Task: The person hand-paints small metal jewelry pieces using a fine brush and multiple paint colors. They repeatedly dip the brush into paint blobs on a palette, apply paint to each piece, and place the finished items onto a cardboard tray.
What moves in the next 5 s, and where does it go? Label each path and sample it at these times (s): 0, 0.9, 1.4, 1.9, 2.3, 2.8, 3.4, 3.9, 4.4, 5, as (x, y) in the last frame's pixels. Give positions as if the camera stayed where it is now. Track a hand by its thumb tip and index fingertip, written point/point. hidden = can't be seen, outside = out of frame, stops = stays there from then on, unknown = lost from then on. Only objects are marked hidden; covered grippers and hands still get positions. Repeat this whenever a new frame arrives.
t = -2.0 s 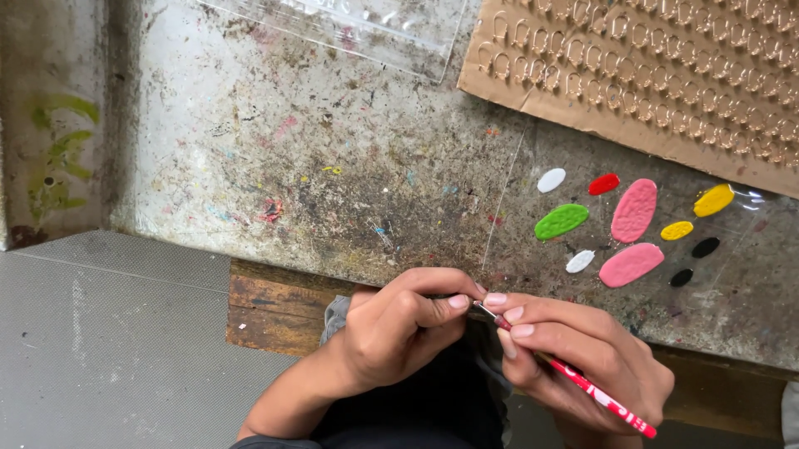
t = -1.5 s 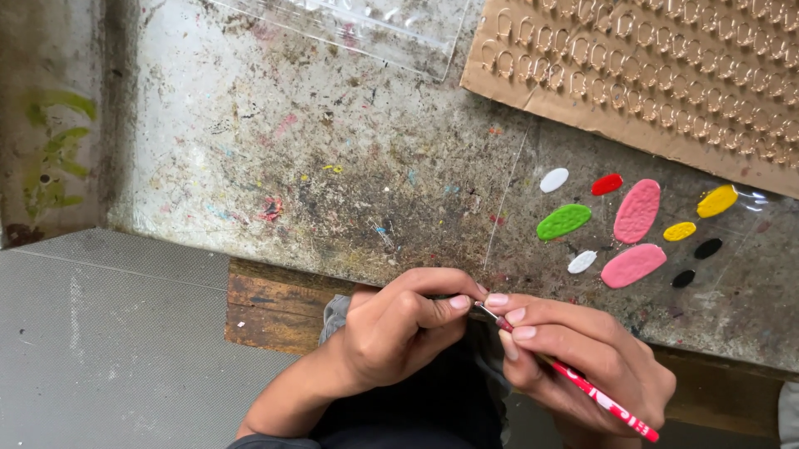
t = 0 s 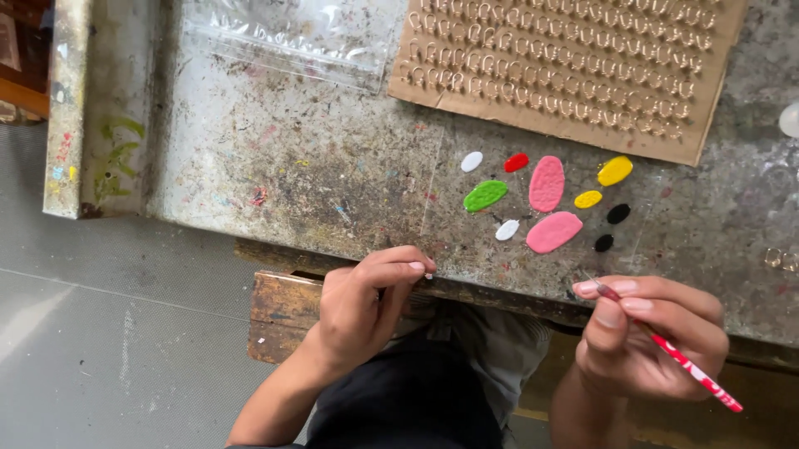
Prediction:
red and white fine paintbrush: (662, 343) (658, 375) (661, 371) (660, 372) (658, 371) (684, 403) (683, 406) outside outside (695, 281)
small gold jewelry piece: hidden outside outside outside outside hidden hidden (367, 274) (388, 279) (397, 274)
left hand: (408, 274)/(416, 271) (742, 93)/(723, 124) (698, 92)/(701, 110) (703, 81)/(706, 95) (756, 60)/(749, 104) (793, 217)/(774, 235) outside/(780, 233) (355, 261)/(357, 265) (377, 267)/(379, 283) (388, 272)/(386, 268)
right hand: (612, 298)/(641, 309) (606, 327)/(626, 335) (612, 329)/(629, 335) (610, 330)/(629, 337) (609, 330)/(627, 337) (640, 366)/(642, 368) (635, 370)/(643, 377) outside outside (647, 239)/(672, 247)

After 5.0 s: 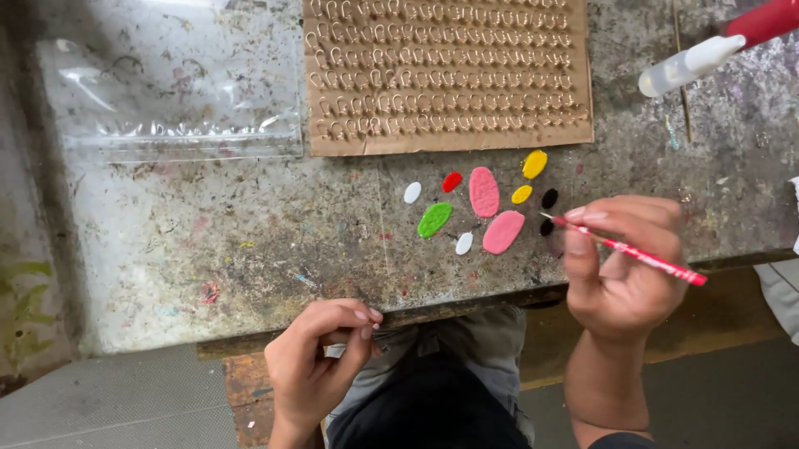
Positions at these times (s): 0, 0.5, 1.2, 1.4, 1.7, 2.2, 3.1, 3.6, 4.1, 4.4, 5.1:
red and white fine paintbrush: (624, 248) (624, 250) (642, 278) (497, 347) (446, 353) (444, 347) (436, 350) stops
small gold jewelry piece: (375, 327) (372, 325) (367, 322) (357, 329) (351, 329) (355, 323) (350, 324) stops
left hand: (364, 326)/(361, 323) (362, 322)/(358, 321) (356, 318)/(357, 317) (353, 321)/(353, 321) (350, 322)/(352, 324) (354, 323)/(354, 316) (352, 322)/(349, 315) stops
right hand: (576, 223)/(597, 225) (583, 226)/(594, 234) (600, 258)/(622, 250) (448, 336)/(452, 332) (391, 334)/(402, 332) (390, 329)/(399, 331) (383, 333)/(394, 330) (386, 333)/(398, 332) (385, 338)/(395, 334) stops

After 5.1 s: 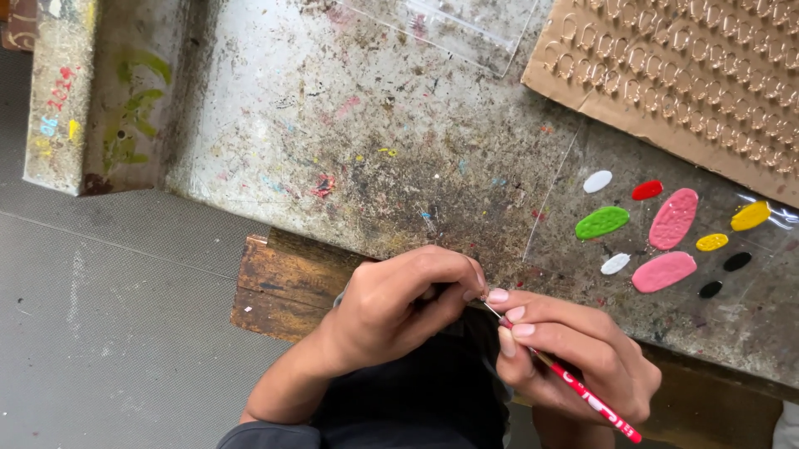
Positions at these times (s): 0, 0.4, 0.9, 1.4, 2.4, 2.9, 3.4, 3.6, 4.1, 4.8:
red and white fine paintbrush: (566, 375) (585, 402) (780, 445) outside outside (791, 235) outside (638, 356) (585, 361) (580, 359)
small gold jewelry piece: (482, 298) (488, 298) (488, 293) (435, 275) (480, 295) (488, 300) (492, 295) (492, 292) stops
left hand: (467, 289)/(472, 282) (469, 288)/(474, 286) (470, 281)/(471, 286) (436, 261)/(433, 282) (471, 289)/(464, 283) (479, 298)/(464, 301) (481, 295)/(468, 297) (480, 295)/(471, 293) stops
right hand: (504, 328)/(520, 332) (527, 351)/(558, 359) (776, 403)/(787, 423) outside (790, 321)/outside (718, 204)/(740, 202) (751, 222)/(772, 227) (579, 330)/(576, 322) (524, 316)/(537, 322) (521, 317)/(534, 318)

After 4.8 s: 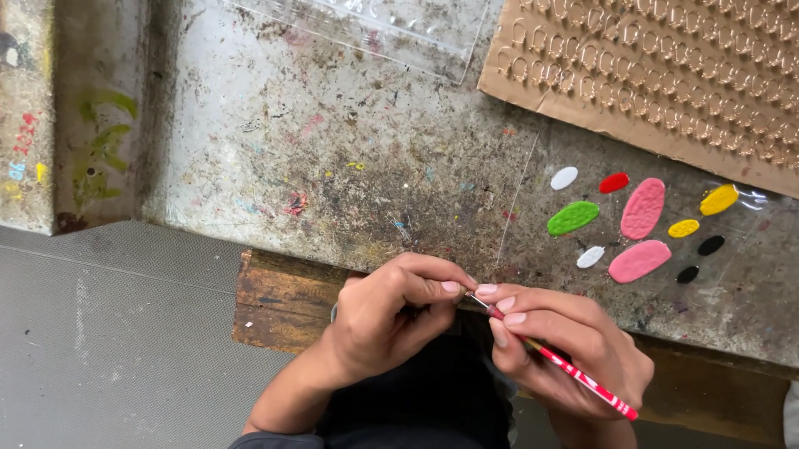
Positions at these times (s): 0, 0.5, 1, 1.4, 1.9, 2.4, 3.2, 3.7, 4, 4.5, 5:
red and white fine paintbrush: (554, 358) (554, 359) (553, 359) (553, 359) (558, 361) (650, 417) (719, 418) (726, 421) (729, 422) stops
small gold jewelry piece: (468, 293) (468, 293) (467, 294) (466, 293) (468, 295) (470, 304) outside hidden hidden hidden hidden
left hand: (454, 301)/(444, 295) (454, 302)/(443, 294) (452, 302)/(443, 292) (452, 303)/(441, 294) (453, 302)/(442, 294) (454, 301)/(452, 303) outside outside outside outside outside
right hand: (496, 320)/(508, 320) (494, 320)/(508, 322) (494, 319)/(508, 322) (493, 317)/(509, 322) (500, 325)/(517, 325) (585, 370)/(608, 374) (675, 371)/(696, 383) (675, 374)/(705, 388) (682, 375)/(706, 388) stops

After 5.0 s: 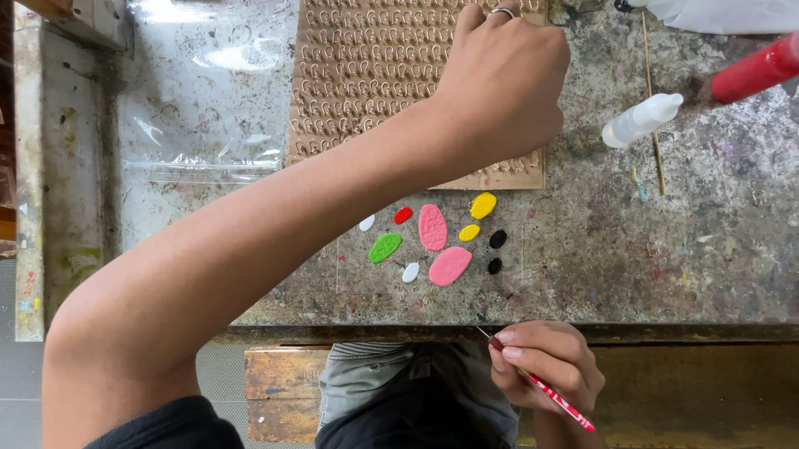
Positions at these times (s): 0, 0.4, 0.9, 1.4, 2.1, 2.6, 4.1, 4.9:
red and white fine paintbrush: (538, 380) (537, 381) (535, 381) (537, 381) (535, 380) (535, 380) (535, 381) (582, 349)
left hand: (519, 103)/(522, 98) (513, 101)/(517, 97) (504, 96)/(508, 100) (508, 87)/(545, 100) (491, 113)/(499, 128) (497, 112)/(496, 127) (480, 101)/(497, 120) (500, 295)/(538, 296)
right hand: (498, 351)/(515, 356) (498, 353)/(513, 357) (497, 354)/(514, 356) (499, 353)/(516, 356) (498, 352)/(515, 355) (499, 354)/(515, 356) (498, 353)/(515, 356) (514, 316)/(565, 308)

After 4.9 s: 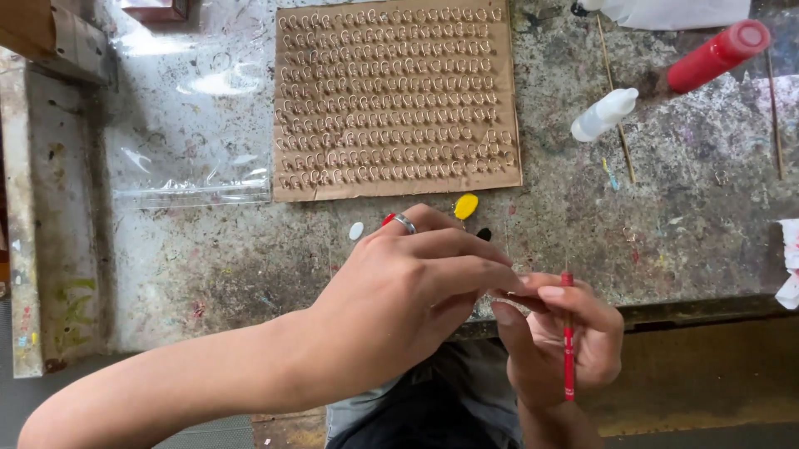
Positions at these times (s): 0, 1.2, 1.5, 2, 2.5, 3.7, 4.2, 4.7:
red and white fine paintbrush: (568, 333) (567, 354) (558, 363) (540, 354) (506, 342) (487, 357) (486, 358) (546, 382)
small gold jewelry piece: (511, 294) (508, 320) (500, 330) (476, 325) hidden hidden hidden hidden
left hand: (484, 287)/(519, 284) (453, 287)/(454, 295) (455, 301)/(425, 302) (446, 325)/(452, 319) (345, 183)/(350, 202) (275, 48)/(277, 48) (217, 8)/(202, 54) (340, 415)/(271, 408)
right hand: (502, 308)/(549, 296) (512, 324)/(562, 331) (503, 338)/(552, 342) (488, 326)/(535, 336) (458, 321)/(497, 316) (460, 336)/(473, 339) (458, 336)/(471, 338) (512, 375)/(533, 362)

